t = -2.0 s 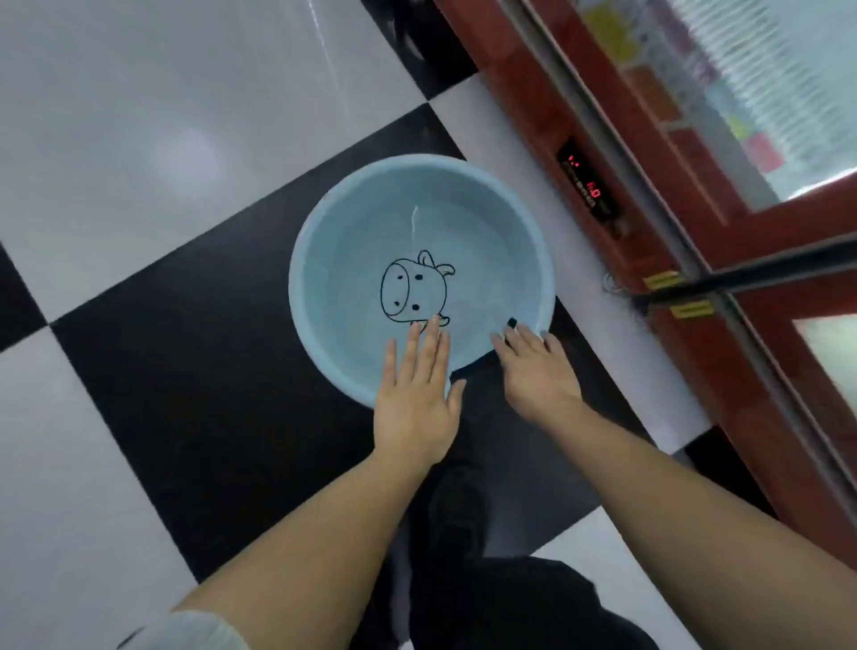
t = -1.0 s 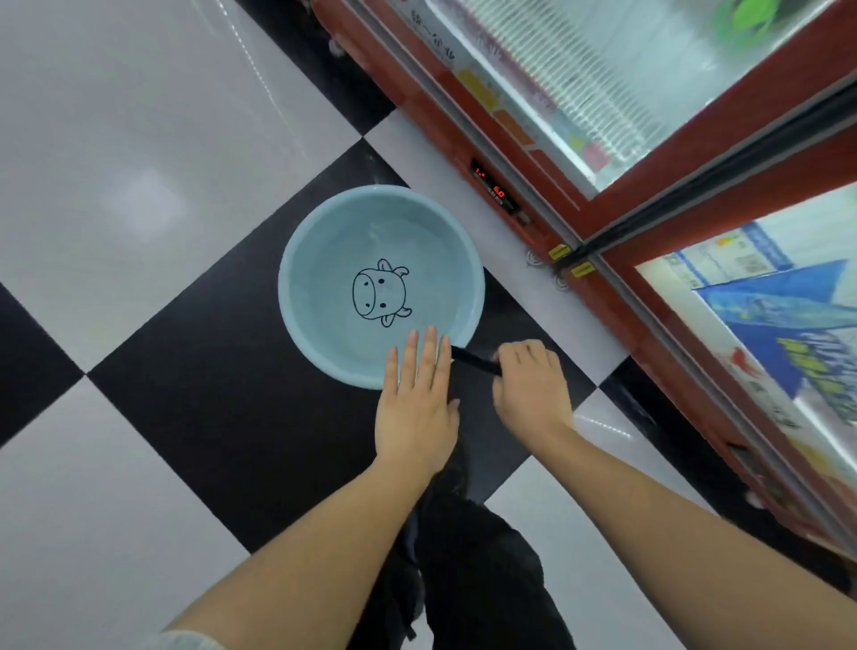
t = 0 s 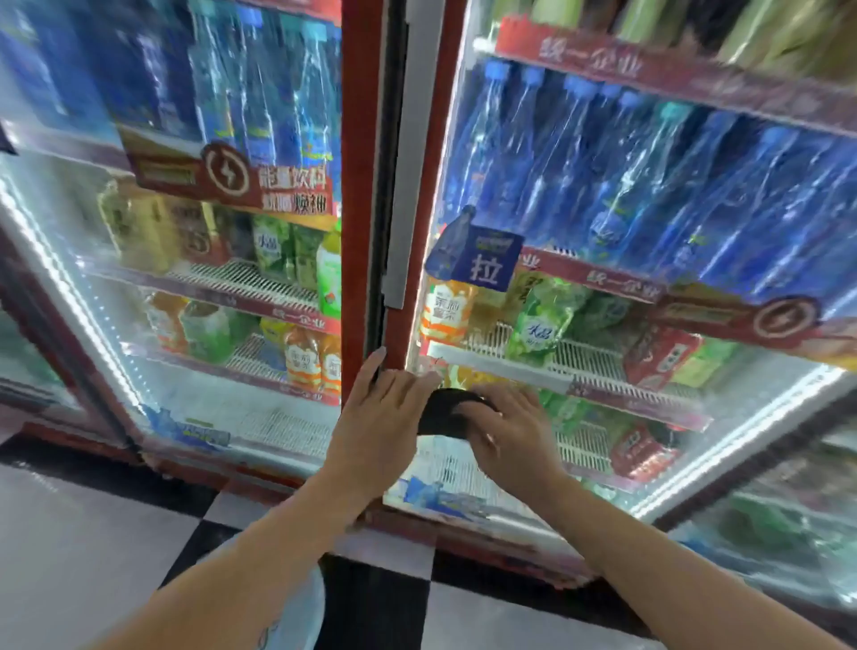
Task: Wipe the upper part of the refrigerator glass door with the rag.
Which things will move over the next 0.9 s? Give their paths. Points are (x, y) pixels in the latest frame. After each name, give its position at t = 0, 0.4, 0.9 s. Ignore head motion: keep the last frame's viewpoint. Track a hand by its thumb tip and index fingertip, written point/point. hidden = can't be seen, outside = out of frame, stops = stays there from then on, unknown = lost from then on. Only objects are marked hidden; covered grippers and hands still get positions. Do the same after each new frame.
black rag: (443, 411) (622, 50) outside
left hand: (399, 411)/(425, 378) (571, 47)/(578, 45) outside
right hand: (475, 415)/(460, 407) (651, 57)/(646, 30) outside

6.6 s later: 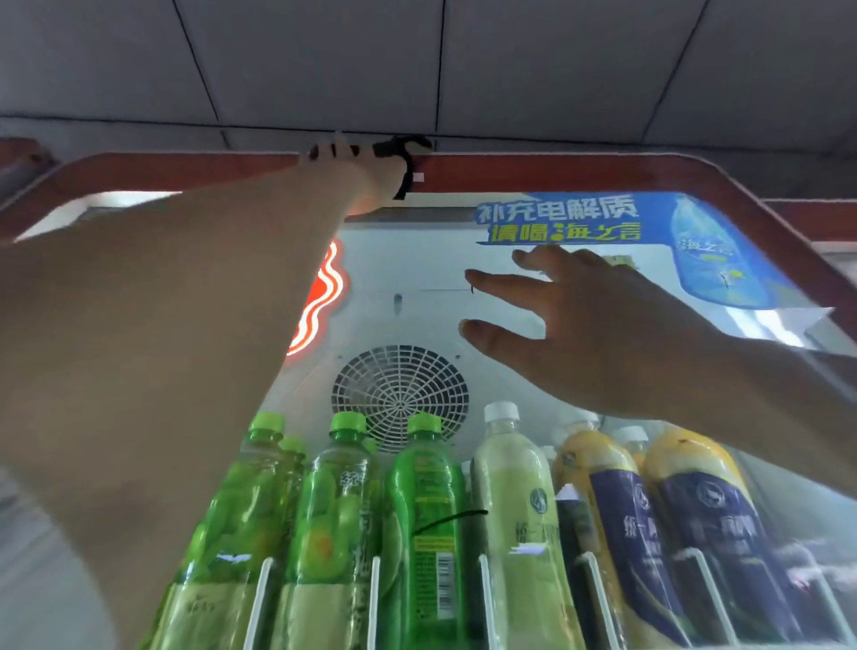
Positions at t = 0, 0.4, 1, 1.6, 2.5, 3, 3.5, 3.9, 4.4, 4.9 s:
black rag: hidden (449, 214) (461, 180) (512, 231) (540, 190) (579, 200) (625, 190) (662, 206) (676, 172) (750, 225)
right hand: (461, 316)/(460, 261) (463, 329)/(461, 272) (512, 285)/(499, 227) (699, 302)/(654, 226) (744, 278)/(689, 230) (775, 294)/(712, 244) (824, 306)/(753, 255) (809, 293)/(755, 249) (856, 294)/(786, 256) outside

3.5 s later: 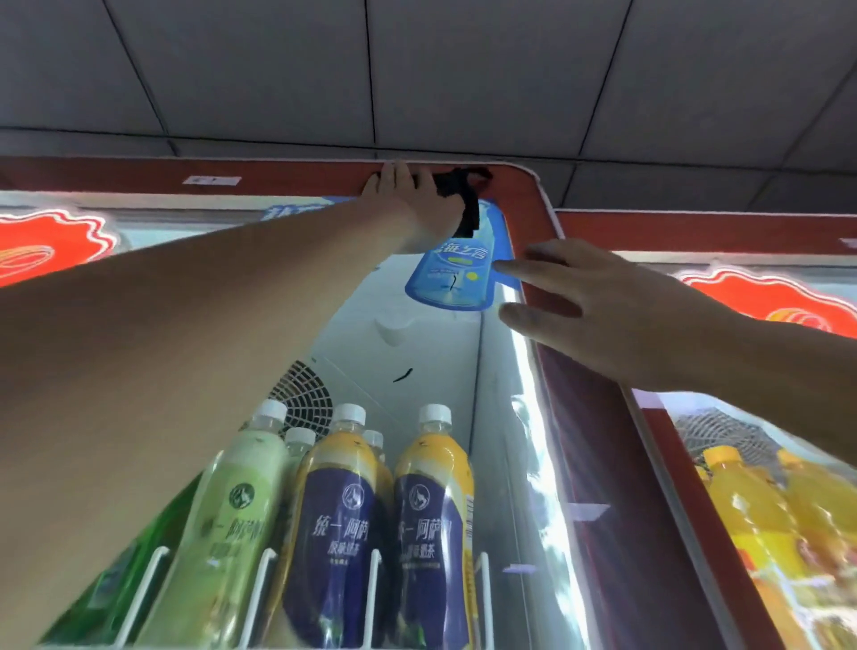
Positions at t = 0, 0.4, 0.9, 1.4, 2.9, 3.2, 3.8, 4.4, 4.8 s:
black rag: (442, 194) (461, 209) (505, 178) (540, 229) (518, 223) (525, 257) (479, 255) (453, 238) (409, 305)
left hand: (449, 196)/(417, 173) (483, 212)/(451, 195) (513, 179)/(486, 150) (557, 228)/(522, 189) (535, 228)/(492, 188) (543, 259)/(499, 210) (340, 297)/(310, 224) (91, 339)/(112, 266) (83, 340)/(117, 267)
right hand: (501, 304)/(492, 256) (503, 291)/(494, 250) (547, 294)/(513, 257) (611, 275)/(586, 230) (590, 261)/(559, 218) (560, 261)/(504, 227) (449, 275)/(466, 229) (411, 257)/(437, 219) (431, 338)/(390, 314)

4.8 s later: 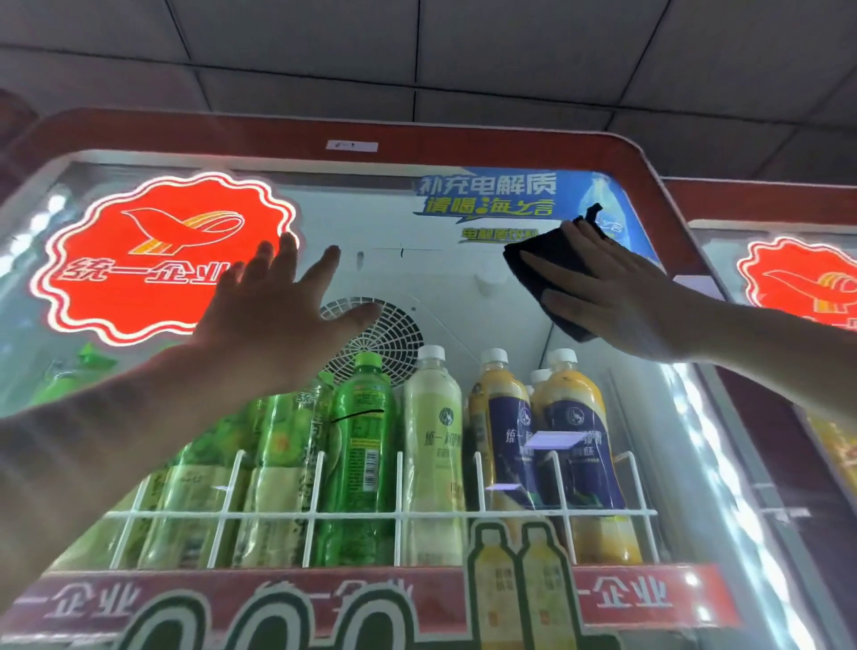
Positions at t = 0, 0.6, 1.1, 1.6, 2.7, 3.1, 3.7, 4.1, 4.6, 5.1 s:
black rag: (557, 271) (490, 222) (394, 275) (411, 204) (354, 180) (224, 215) (153, 227) (50, 207) (60, 180) (29, 174)
left hand: (377, 304)/(338, 238) (355, 297)/(326, 235) (294, 314)/(263, 238) (264, 327)/(249, 247) (155, 348)/(151, 245) (116, 345)/(110, 236) outside outside outside outside
right hand: (572, 297)/(542, 278) (455, 230)/(460, 192) (379, 294)/(377, 245) (371, 211)/(386, 177) (322, 186)/(339, 152) (177, 219)/(198, 176) (116, 239)/(133, 195) outside/(31, 177) outside/(61, 161) outside/(8, 145)

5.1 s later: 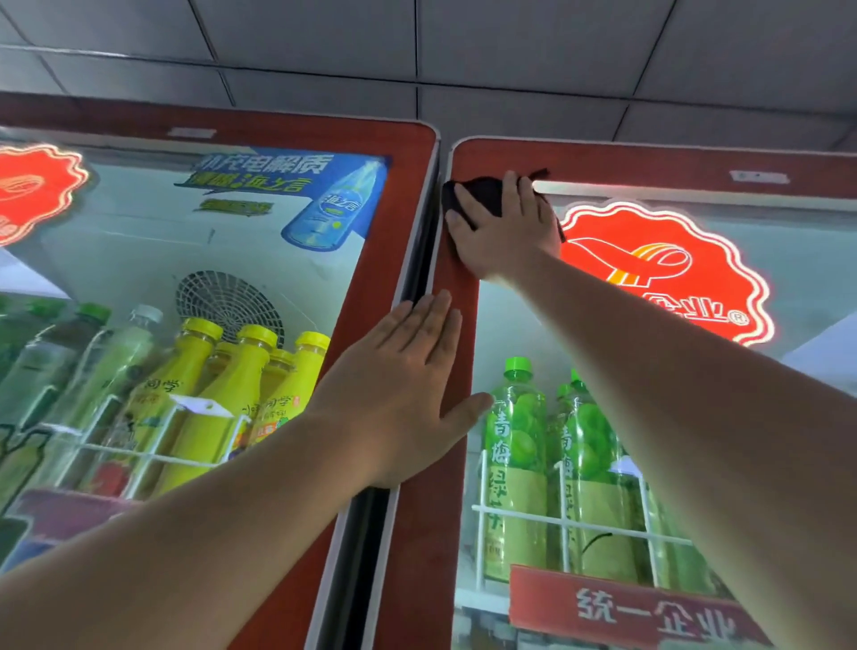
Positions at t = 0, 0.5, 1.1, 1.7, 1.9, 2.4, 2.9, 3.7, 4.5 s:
black rag: (490, 206) (458, 246) (494, 272) (492, 420) (495, 411) (540, 321) (644, 456) (723, 388) (728, 334)
left hand: (491, 389)/(460, 290) (496, 309)/(477, 244) (533, 263)/(481, 228) (563, 439)/(535, 363) (576, 432)/(563, 351) (601, 317)/(563, 263) (747, 500)/(714, 399) (835, 405)/(740, 328) (798, 325)/(758, 270)
right hand: (453, 210)/(463, 179) (489, 262)/(479, 211) (586, 310)/(560, 239) (630, 442)/(608, 371) (636, 465)/(612, 389) (756, 480)/(731, 384) (773, 527)/(750, 416) outside outside

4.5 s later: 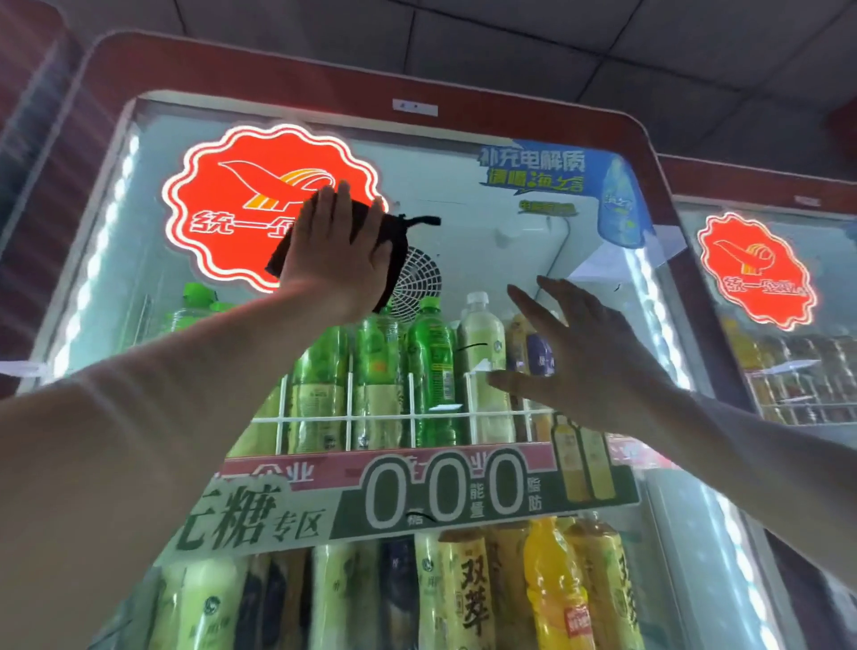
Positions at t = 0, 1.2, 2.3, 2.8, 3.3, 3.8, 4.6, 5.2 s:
black rag: (343, 251) (459, 250) (452, 228) (554, 350) (534, 235) (633, 342) (647, 266) (694, 355)
left hand: (382, 240)/(371, 194) (505, 246)/(484, 201) (496, 221)/(470, 178) (599, 360)/(586, 309) (574, 226)/(545, 186) (683, 345)/(655, 296) (690, 259)/(666, 221) (742, 360)/(676, 313)
right hand: (494, 373)/(509, 279) (548, 389)/(556, 310) (580, 391)/(573, 317) unknown

